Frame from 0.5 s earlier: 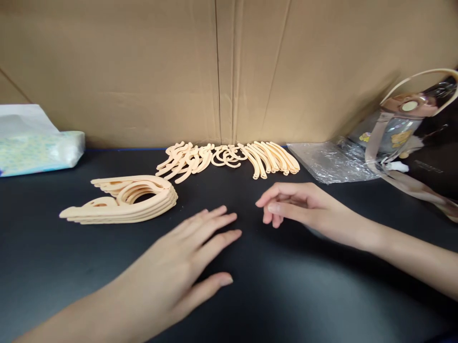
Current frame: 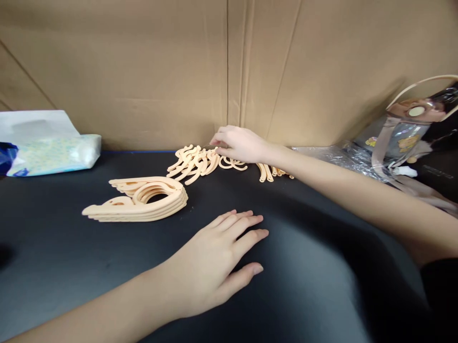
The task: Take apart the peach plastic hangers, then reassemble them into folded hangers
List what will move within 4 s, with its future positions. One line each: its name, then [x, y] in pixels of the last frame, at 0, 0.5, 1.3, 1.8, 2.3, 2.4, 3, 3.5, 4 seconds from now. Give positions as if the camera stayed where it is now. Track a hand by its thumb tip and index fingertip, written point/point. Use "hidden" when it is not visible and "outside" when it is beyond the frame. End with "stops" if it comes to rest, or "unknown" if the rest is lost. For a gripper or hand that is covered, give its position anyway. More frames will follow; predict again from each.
curved peach plastic hanger piece: hidden [205, 163] [237, 195] [250, 228] stops
curved peach plastic hanger piece: hidden hidden [211, 164] [211, 164] [213, 165] [211, 165] [232, 181] [249, 213] [249, 215]
left hand: [260, 269]/[268, 237] [258, 269]/[267, 238] [249, 254]/[262, 241] [241, 246]/[252, 238] [241, 246]/[253, 236] [241, 247]/[253, 237] [239, 239]/[249, 228] [236, 231]/[244, 232] [237, 232]/[243, 234]
right hand: [218, 149]/[213, 148] [200, 156]/[201, 156] [241, 179]/[249, 183] [236, 161]/[235, 165] [213, 151]/[211, 156] [214, 151]/[214, 155] [254, 166]/[259, 172] [252, 163]/[252, 165] [246, 155]/[248, 160]

